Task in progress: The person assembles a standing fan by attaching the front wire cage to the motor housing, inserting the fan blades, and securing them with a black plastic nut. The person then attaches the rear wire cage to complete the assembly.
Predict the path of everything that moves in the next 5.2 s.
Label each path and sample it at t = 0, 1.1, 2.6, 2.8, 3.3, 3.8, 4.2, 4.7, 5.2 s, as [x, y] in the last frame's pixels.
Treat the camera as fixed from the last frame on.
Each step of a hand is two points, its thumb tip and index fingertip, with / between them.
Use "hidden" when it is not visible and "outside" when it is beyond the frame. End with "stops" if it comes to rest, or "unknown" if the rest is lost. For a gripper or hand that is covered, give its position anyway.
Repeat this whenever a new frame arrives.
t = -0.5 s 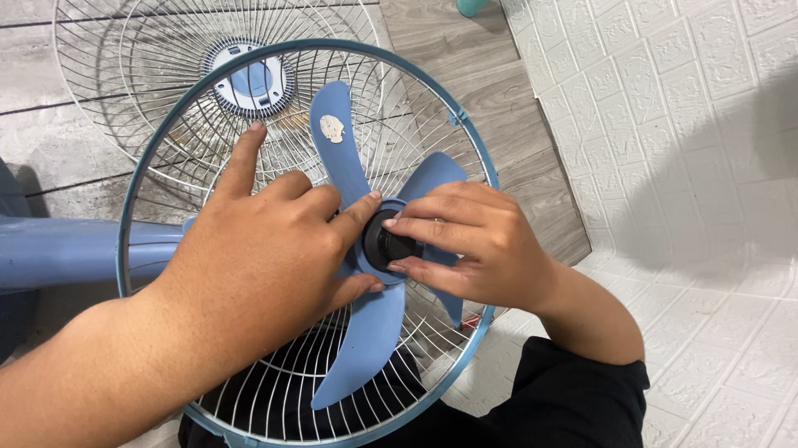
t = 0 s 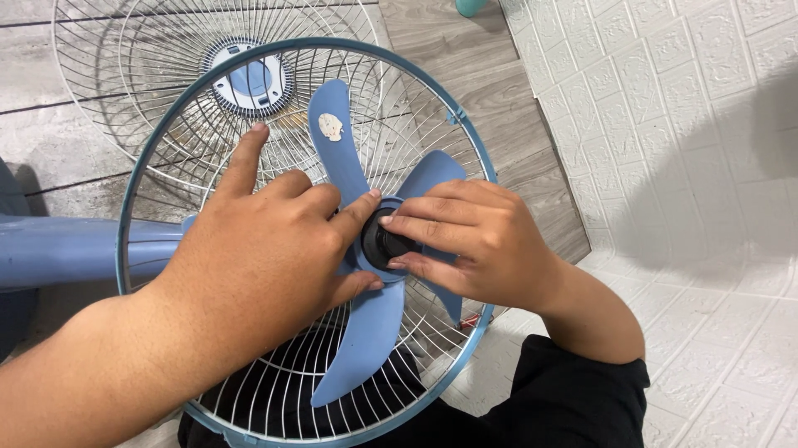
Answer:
right hand: [402, 260]/[390, 228] [414, 243]/[388, 239] [418, 248]/[385, 243] [422, 257]/[387, 249] [400, 256]/[392, 223] [415, 253]/[385, 239] [405, 265]/[389, 234] [417, 257]/[388, 247] [404, 260]/[400, 226]

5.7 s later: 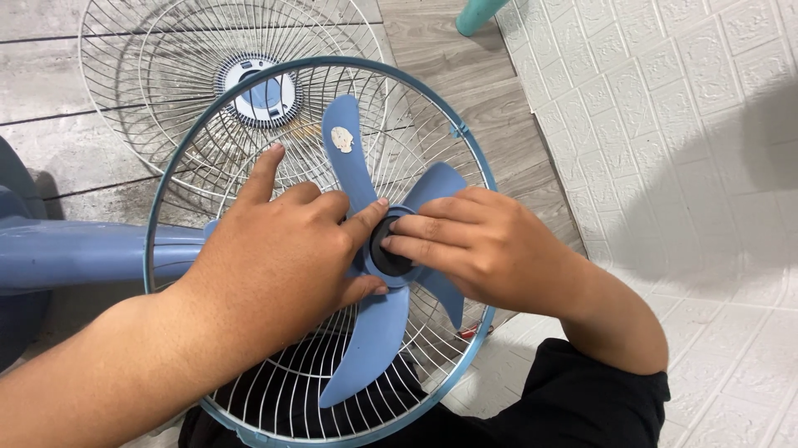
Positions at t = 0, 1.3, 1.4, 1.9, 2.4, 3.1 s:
right hand: [424, 257]/[395, 242] [403, 262]/[406, 223] [406, 263]/[403, 226] [418, 257]/[384, 245] [407, 270]/[389, 232] [418, 248]/[386, 239]

